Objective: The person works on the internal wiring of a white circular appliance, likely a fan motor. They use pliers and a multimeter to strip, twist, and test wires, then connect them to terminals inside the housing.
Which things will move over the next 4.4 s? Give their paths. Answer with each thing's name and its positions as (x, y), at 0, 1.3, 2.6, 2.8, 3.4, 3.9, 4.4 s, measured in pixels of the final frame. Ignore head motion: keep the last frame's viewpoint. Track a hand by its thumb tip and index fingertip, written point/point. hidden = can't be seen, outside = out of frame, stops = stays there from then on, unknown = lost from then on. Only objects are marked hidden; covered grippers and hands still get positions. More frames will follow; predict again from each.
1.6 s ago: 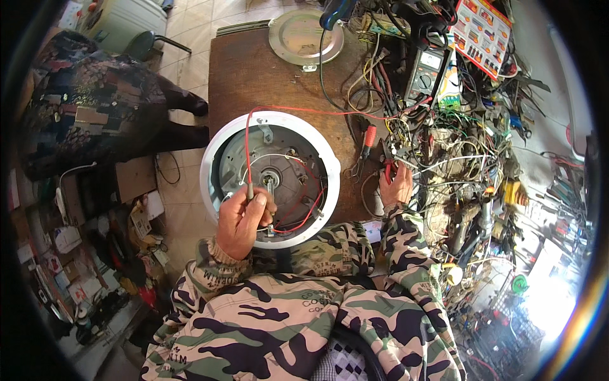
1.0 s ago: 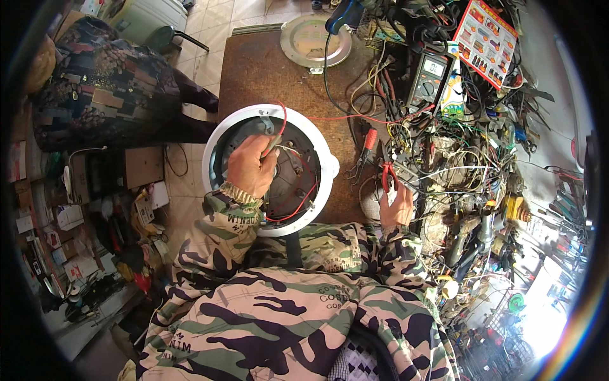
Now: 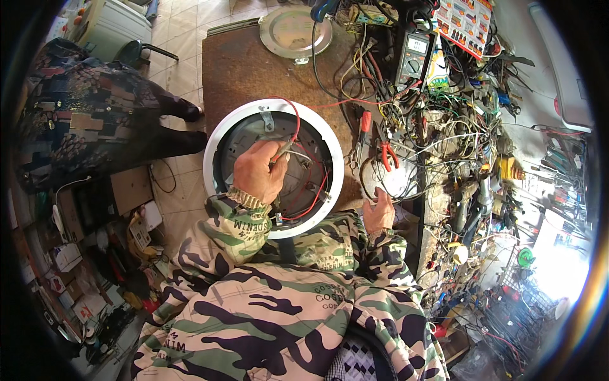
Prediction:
multimeter probe with red lead: (284, 150) (253, 182) (260, 181) (260, 179) (263, 178) (268, 171) (275, 174)
multimeter probe with black lead: hidden hidden hidden hidden (417, 132) (429, 171) (370, 192)
left hand: (285, 157)/(283, 147) (268, 182)/(266, 175) (271, 176)/(271, 167) (272, 173)/(272, 164) (275, 171)/(273, 165) (276, 171)/(272, 163) (281, 173)/(280, 163)
right hand: (366, 200)/(377, 187) (364, 194)/(370, 181) (385, 172)/(386, 170) (387, 175)/(390, 170) (400, 155)/(404, 149) (441, 182)/(437, 163) (374, 199)/(371, 179)

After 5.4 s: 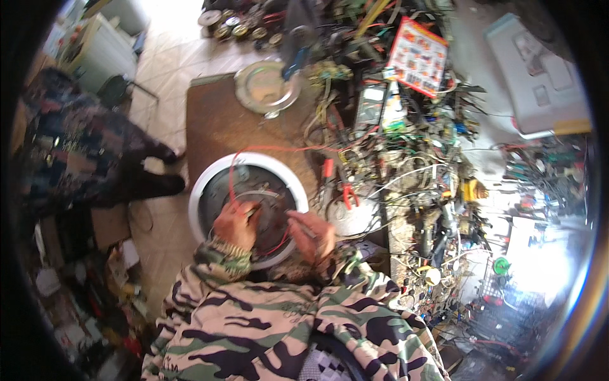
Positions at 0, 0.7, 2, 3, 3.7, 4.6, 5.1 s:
multimeter probe with red lead: (247, 213) (246, 213) (252, 211) (250, 213) (248, 218) (247, 237) (247, 235)
multimeter probe with black lead: (304, 230) (300, 229) (305, 225) (307, 234) (318, 259) (307, 236) (312, 232)
left hand: (258, 211)/(256, 203) (254, 211)/(253, 204) (258, 211)/(256, 203) (258, 211)/(255, 203) (258, 216)/(256, 209) (256, 237)/(251, 230) (255, 235)/(250, 229)
right hand: (292, 222)/(290, 211) (288, 221)/(286, 212) (293, 220)/(292, 210) (296, 226)/(294, 217) (308, 251)/(309, 237) (298, 224)/(298, 215) (299, 224)/(299, 215)

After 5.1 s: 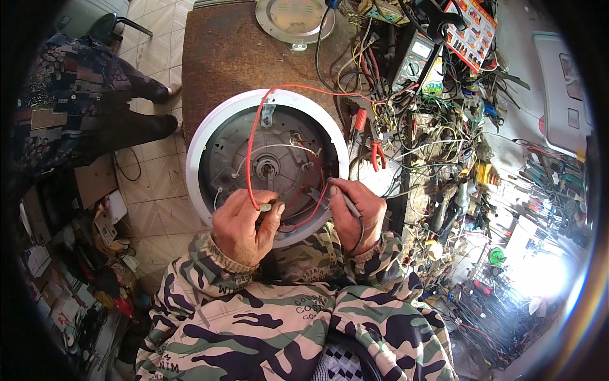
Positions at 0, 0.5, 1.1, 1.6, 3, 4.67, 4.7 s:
multimeter probe with red lead: (265, 207) (265, 204) (265, 201) (264, 197) (244, 182) (284, 160) (284, 160)
red-handled screwdriver: (359, 126) (359, 126) (359, 126) (359, 126) (380, 120) (345, 159) (341, 158)
left hand: (277, 206)/(270, 198) (277, 204)/(270, 196) (275, 202)/(269, 194) (275, 198)/(269, 190) (256, 183)/(252, 178) (293, 170)/(297, 157) (293, 170)/(297, 158)
right hand: (332, 192)/(333, 181) (331, 190)/(333, 177) (331, 185)/(332, 175) (332, 186)/(330, 178) (367, 119)/(378, 116) (339, 164)/(355, 160) (339, 164)/(354, 161)

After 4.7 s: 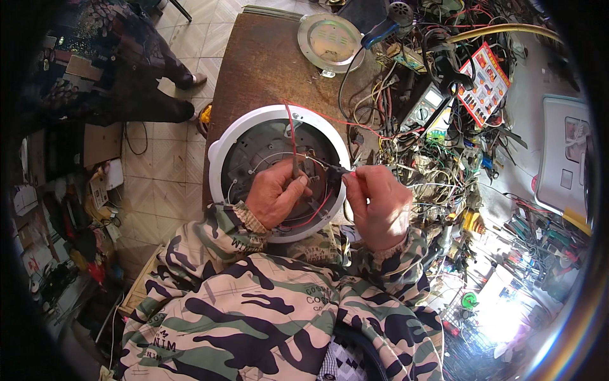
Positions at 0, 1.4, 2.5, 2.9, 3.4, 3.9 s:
multimeter probe with red lead: (296, 169) (292, 159) (311, 145) stops
red-handled screwdriver: (347, 174) (353, 174) (349, 175) (340, 172) (340, 172) (385, 191)
left hand: (302, 179)/(307, 170) (294, 167)/(293, 159) (303, 159)/(301, 147) stops
right hand: (343, 180)/(356, 180) (345, 177)/(353, 169) (343, 182)/(350, 173) (341, 183)/(349, 171) (341, 186)/(348, 170) (370, 187)/(382, 181)

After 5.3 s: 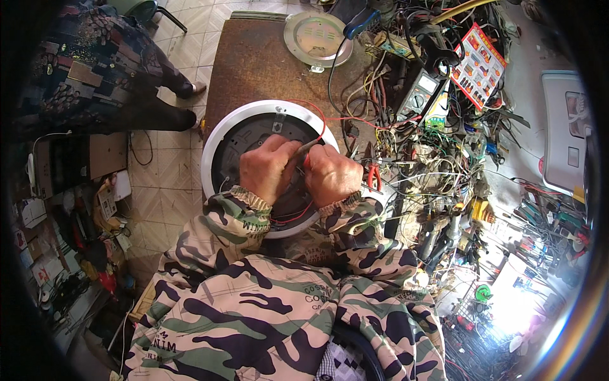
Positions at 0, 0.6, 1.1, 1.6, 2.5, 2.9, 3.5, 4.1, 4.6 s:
multimeter probe with red lead: (308, 147) (289, 135) (261, 151) (292, 188) (237, 174) (240, 174) (253, 176) stops
red-handled screwdriver: (308, 163) (312, 164) (348, 206) (321, 220) (350, 137) (343, 138) stops
left hand: (297, 154)/(299, 145) (294, 147)/(291, 139) (279, 160)/(278, 157) (303, 202)/(307, 200) (248, 172)/(247, 170) (252, 175)/(251, 175) (261, 178)/(259, 175) stops
right hand: (311, 162)/(314, 160) (310, 160)/(317, 159) (333, 195)/(339, 189) (307, 208)/(310, 192) (343, 138)/(354, 127) (323, 166)/(327, 155) (315, 160)/(318, 152) (313, 158)/(314, 153) (319, 159)/(322, 151)

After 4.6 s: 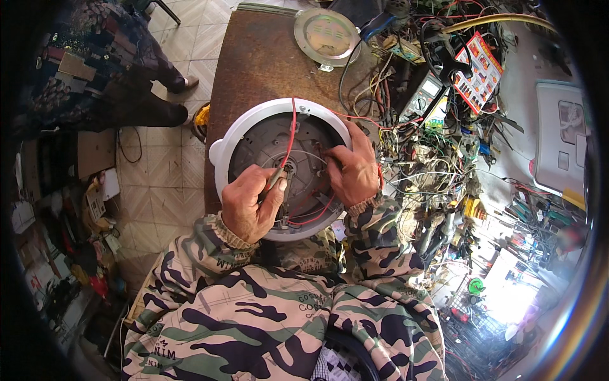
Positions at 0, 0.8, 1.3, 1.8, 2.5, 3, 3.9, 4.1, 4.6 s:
multimeter probe with red lead: (273, 179) (275, 178) (275, 177) (259, 179) (244, 174) (248, 176) (251, 171) (252, 173) (257, 174)
left hand: (281, 183)/(277, 176) (283, 182)/(278, 174) (282, 181)/(278, 175) (267, 183)/(267, 178) (257, 178)/(257, 175) (259, 178)/(259, 177) (262, 175)/(261, 172) (263, 176)/(261, 177) (266, 178)/(265, 173)
right hand: (330, 161)/(334, 152) (340, 150)/(345, 145) (337, 155)/(344, 148) (326, 233)/(334, 225) (323, 166)/(326, 152) (321, 168)/(325, 155) (316, 165)/(323, 155) (321, 162)/(332, 156) (318, 166)/(324, 153)

